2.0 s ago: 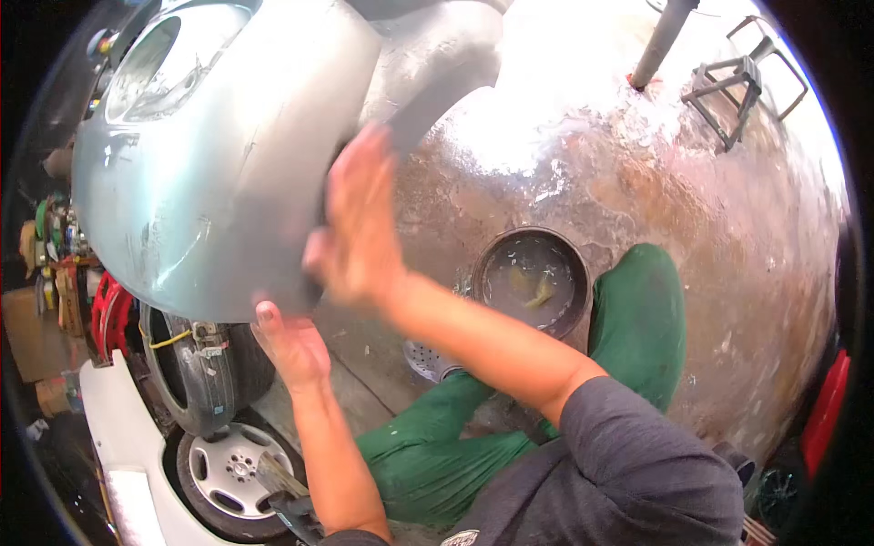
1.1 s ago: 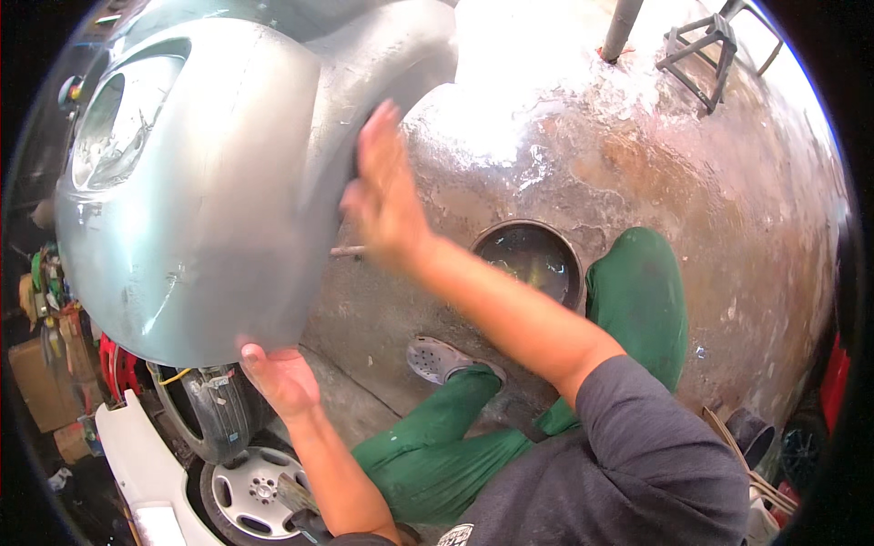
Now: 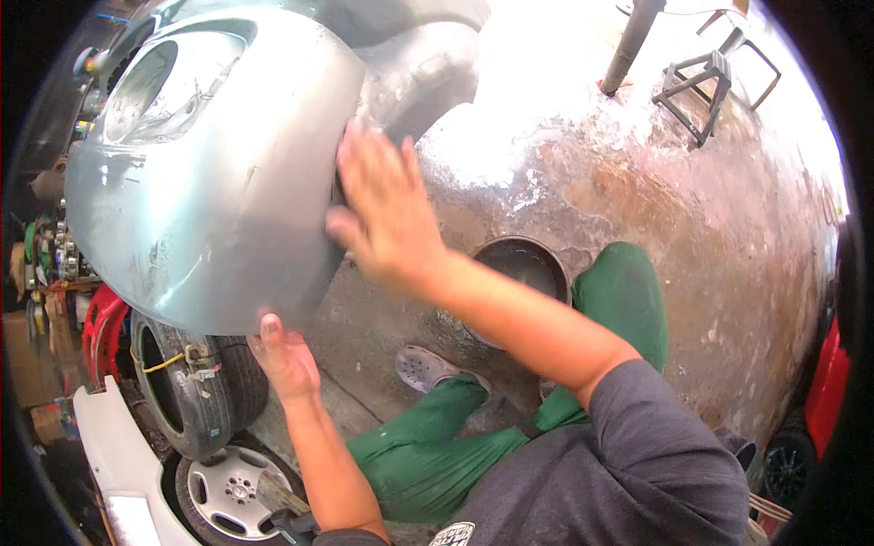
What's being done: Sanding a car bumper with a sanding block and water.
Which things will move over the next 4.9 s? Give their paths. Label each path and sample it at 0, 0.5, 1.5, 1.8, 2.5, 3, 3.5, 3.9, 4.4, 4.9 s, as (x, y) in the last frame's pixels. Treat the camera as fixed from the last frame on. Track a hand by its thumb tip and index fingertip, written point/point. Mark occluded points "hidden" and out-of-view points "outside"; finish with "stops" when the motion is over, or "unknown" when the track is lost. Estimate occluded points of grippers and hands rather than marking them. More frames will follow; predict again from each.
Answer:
black sandpaper pad: (339, 188) (320, 101) (304, 195) (381, 89) (391, 124) (375, 145) (362, 166) (353, 172) (341, 180) (327, 190)
left hand: (261, 320)/(251, 280) (271, 313)/(254, 279) (271, 308)/(251, 275) (268, 303)/(255, 272) (272, 302)/(255, 271) (270, 303)/(256, 273) (270, 304)/(253, 275) (273, 301)/(252, 270) (273, 301)/(256, 270) (265, 302)/(254, 269)
right hand: (333, 212)/(349, 140) (277, 187)/(336, 109) (300, 207)/(342, 128) (366, 108)/(391, 61) (369, 148)/(396, 91) (380, 142)/(402, 97) (370, 142)/(380, 86) (383, 110)/(392, 63) (387, 90)/(403, 49) (313, 235)/(335, 160)

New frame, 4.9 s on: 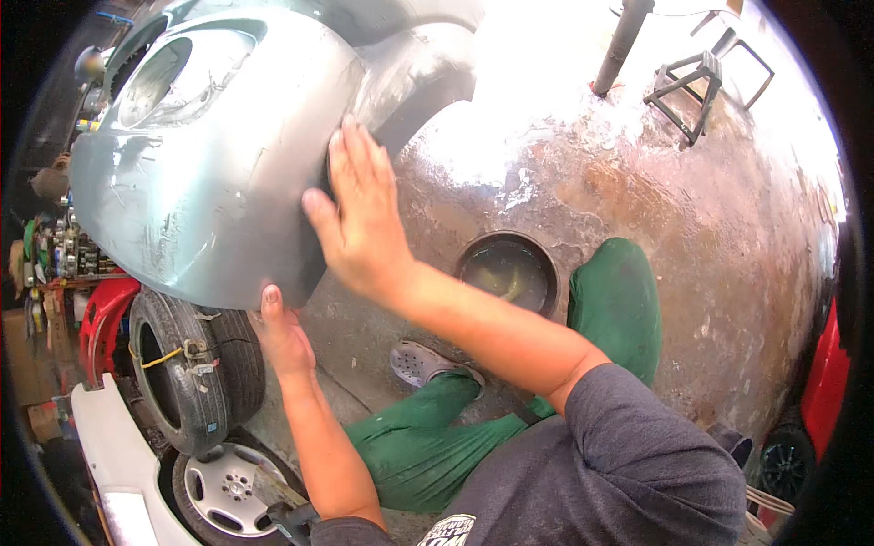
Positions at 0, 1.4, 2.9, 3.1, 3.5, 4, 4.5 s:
black sandpaper pad: (325, 184) hidden (418, 254) (404, 258) (431, 244) (426, 260) (463, 211)
left hand: (265, 290)/(254, 262) (264, 290)/(259, 260) (417, 276)/(404, 257) (403, 271)/(394, 255) (408, 268)/(399, 251) (405, 269)/(392, 258) (292, 315)/(282, 281)
right hand: (311, 226)/(332, 157) (348, 91)/(357, 62) (440, 261)/(446, 230) (427, 295)/(430, 246) (434, 250)/(424, 248) (422, 268)/(417, 256) (454, 230)/(453, 206)

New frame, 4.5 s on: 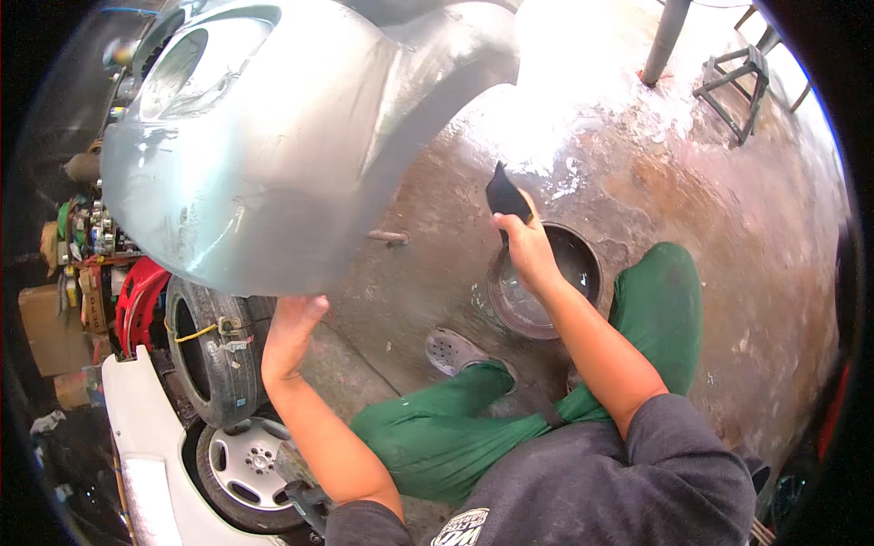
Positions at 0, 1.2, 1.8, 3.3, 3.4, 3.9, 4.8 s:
black sandpaper pad: (507, 199) (189, 190) (286, 20) (360, 92) (353, 44) (350, 32) (356, 45)
left hand: (323, 299)/(315, 263) (268, 302)/(274, 246) (272, 296)/(281, 237) (282, 292)/(286, 237) (283, 290)/(287, 237) (275, 292)/(283, 238) (276, 290)/(286, 237)
right hand: (496, 219)/(497, 194) (225, 213)/(214, 137) (293, 65)/(308, 9) (347, 120)/(368, 59) (332, 85)/(364, 29) (319, 88)/(364, 25) (332, 81)/(369, 27)

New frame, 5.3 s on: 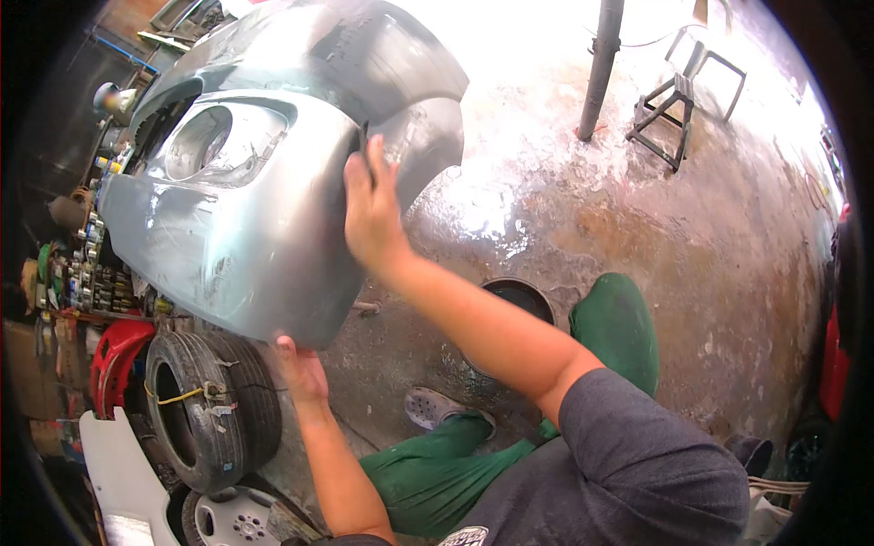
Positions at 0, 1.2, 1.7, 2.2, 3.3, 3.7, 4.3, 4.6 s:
black sandpaper pad: (363, 153) (343, 290) (435, 322) (415, 304) (350, 290) (355, 289) (364, 241) (384, 185)
left hand: (275, 343)/(280, 304) (276, 345)/(278, 304) (392, 360)/(359, 334) (431, 326)/(409, 302) (355, 307)/(359, 282) (370, 312)/(364, 283) (373, 308)/(372, 281) (378, 311)/(376, 276)
right hand: (337, 191)/(367, 154) (353, 318)/(356, 271) (437, 318)/(434, 312) (420, 299)/(417, 291) (360, 242)/(367, 247) (358, 237)/(367, 235) (369, 208)/(376, 208) (380, 155)/(386, 154)

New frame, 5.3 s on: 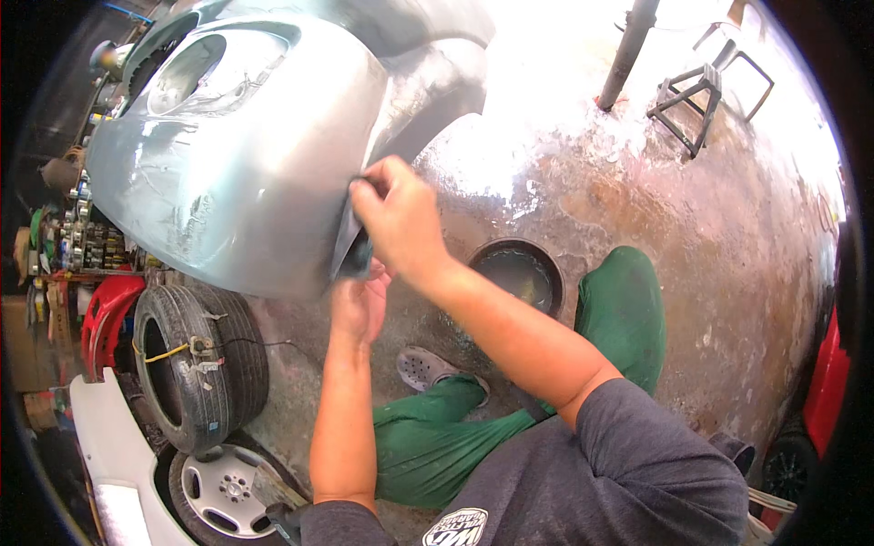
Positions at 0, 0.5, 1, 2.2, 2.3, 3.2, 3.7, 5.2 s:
black sandpaper pad: (352, 235) (370, 228) (532, 262) (521, 135) (517, 139) (518, 177) (505, 188) (397, 64)
round black water basin: (512, 288) (512, 288) (512, 288) (518, 205) (515, 199) stops
left hand: (360, 252)/(363, 220) (370, 264)/(363, 224) (463, 299)/(464, 273) (464, 211)/(454, 218) (465, 210)/(456, 218) (475, 213)/(461, 211) (499, 204)/(479, 203) (346, 176)/(368, 136)
right hand: (356, 185)/(363, 184) (375, 241)/(363, 168) (498, 233)/(494, 224) (530, 154)/(534, 145) (526, 153)/(528, 144) (528, 189)/(515, 172) (515, 195)/(512, 190) (404, 92)/(397, 74)

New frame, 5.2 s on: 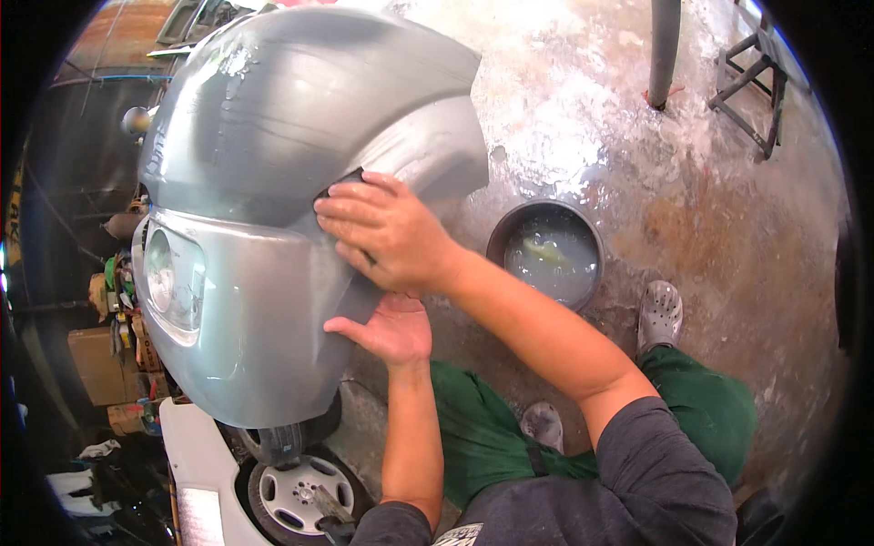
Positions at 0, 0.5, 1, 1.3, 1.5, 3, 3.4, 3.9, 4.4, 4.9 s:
black sandpaper pad: (341, 184) (408, 125) (333, 201) hidden hidden hidden hidden hidden (468, 235) (542, 174)
left hand: (320, 327)/(351, 252) (322, 324)/(352, 251) (320, 329)/(349, 255) (322, 323)/(353, 254) (321, 327)/(354, 254) (318, 325)/(353, 250) (322, 322)/(354, 249) (342, 301)/(362, 246) (371, 291)/(392, 258) (377, 323)/(390, 281)
right hand: (358, 217)/(345, 197) (382, 196)/(367, 176) (356, 238)/(330, 223) (392, 188)/(374, 161) (401, 200)/(382, 175) (425, 218)/(446, 182) (450, 190)/(473, 171) (482, 161)/(468, 167) (496, 218)/(469, 202) (575, 159)/(549, 148)

